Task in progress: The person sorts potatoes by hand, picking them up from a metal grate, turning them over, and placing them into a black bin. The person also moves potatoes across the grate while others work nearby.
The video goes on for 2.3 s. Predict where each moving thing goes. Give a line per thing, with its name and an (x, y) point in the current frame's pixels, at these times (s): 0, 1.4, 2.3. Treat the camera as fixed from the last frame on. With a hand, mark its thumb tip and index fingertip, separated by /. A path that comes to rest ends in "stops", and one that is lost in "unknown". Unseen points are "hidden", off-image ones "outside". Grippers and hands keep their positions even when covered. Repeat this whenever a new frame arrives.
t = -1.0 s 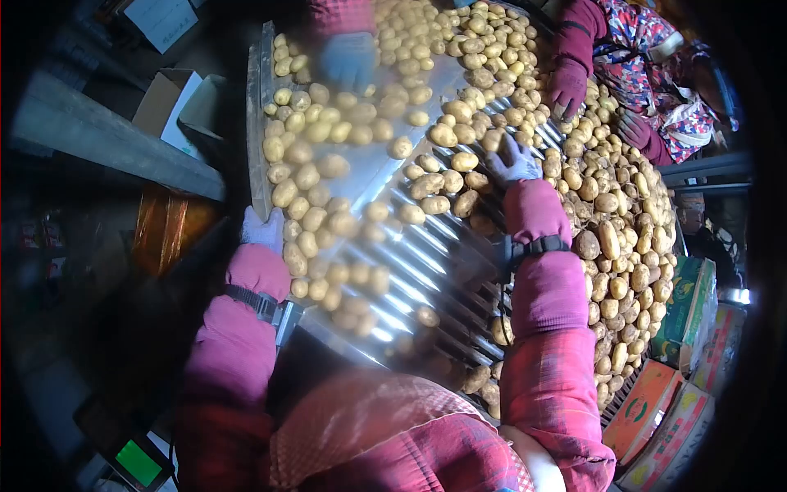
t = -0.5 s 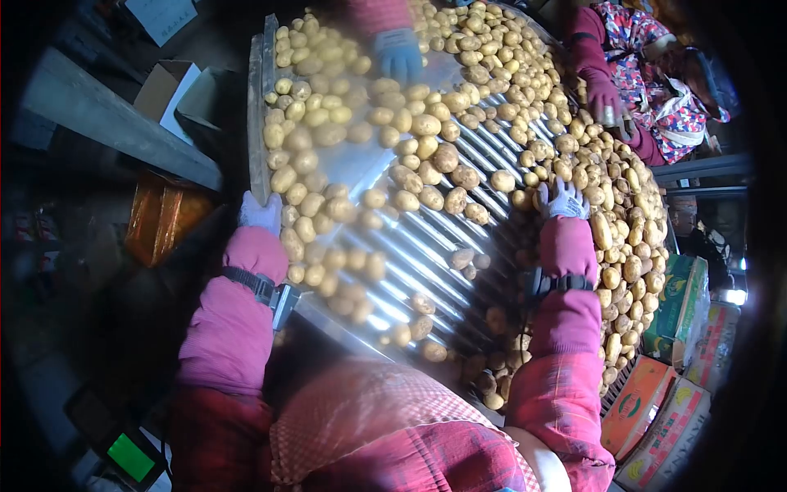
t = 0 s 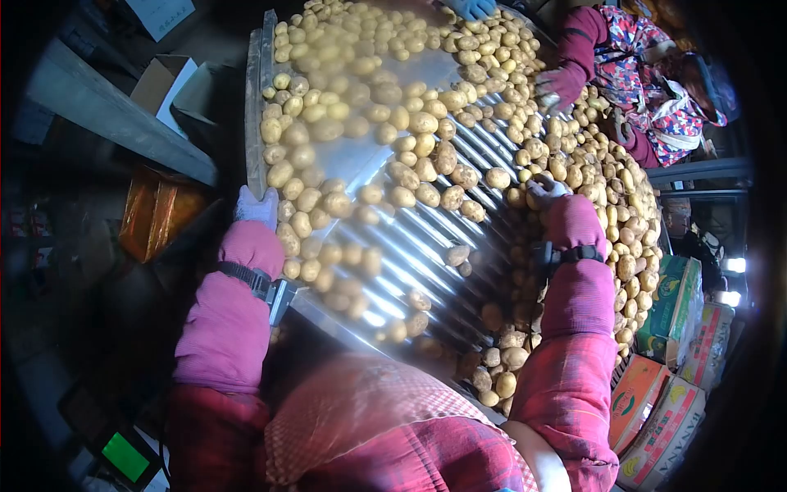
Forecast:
handful of yellow potatoes: (539, 192) (393, 226) (362, 247)
right hand: (535, 203)/(544, 191) (389, 240)/(420, 205) (459, 238)/(461, 211)

